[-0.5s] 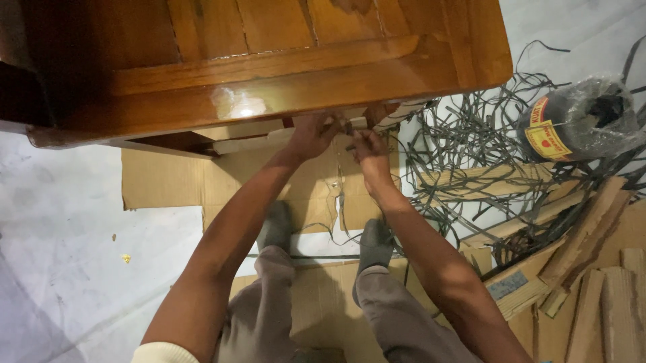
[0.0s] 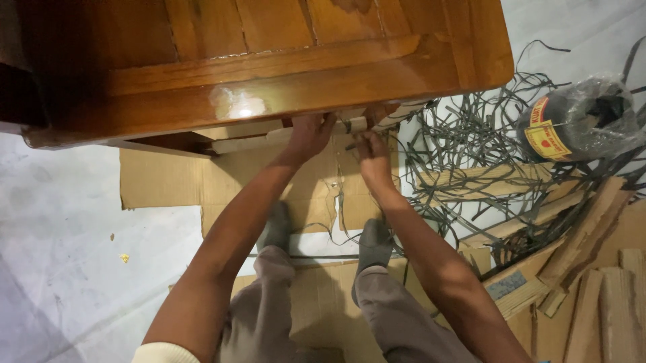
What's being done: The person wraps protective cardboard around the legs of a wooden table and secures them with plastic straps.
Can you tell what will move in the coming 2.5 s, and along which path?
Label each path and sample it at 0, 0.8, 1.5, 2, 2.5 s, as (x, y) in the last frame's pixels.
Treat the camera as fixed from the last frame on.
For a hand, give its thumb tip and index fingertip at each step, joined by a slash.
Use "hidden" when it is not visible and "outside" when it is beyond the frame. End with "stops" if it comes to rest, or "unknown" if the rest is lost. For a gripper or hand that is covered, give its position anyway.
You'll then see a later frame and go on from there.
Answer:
left hand: (336, 114)/(335, 103) (338, 118)/(338, 112) (342, 122)/(344, 113) (343, 127)/(346, 120) (344, 127)/(344, 121)

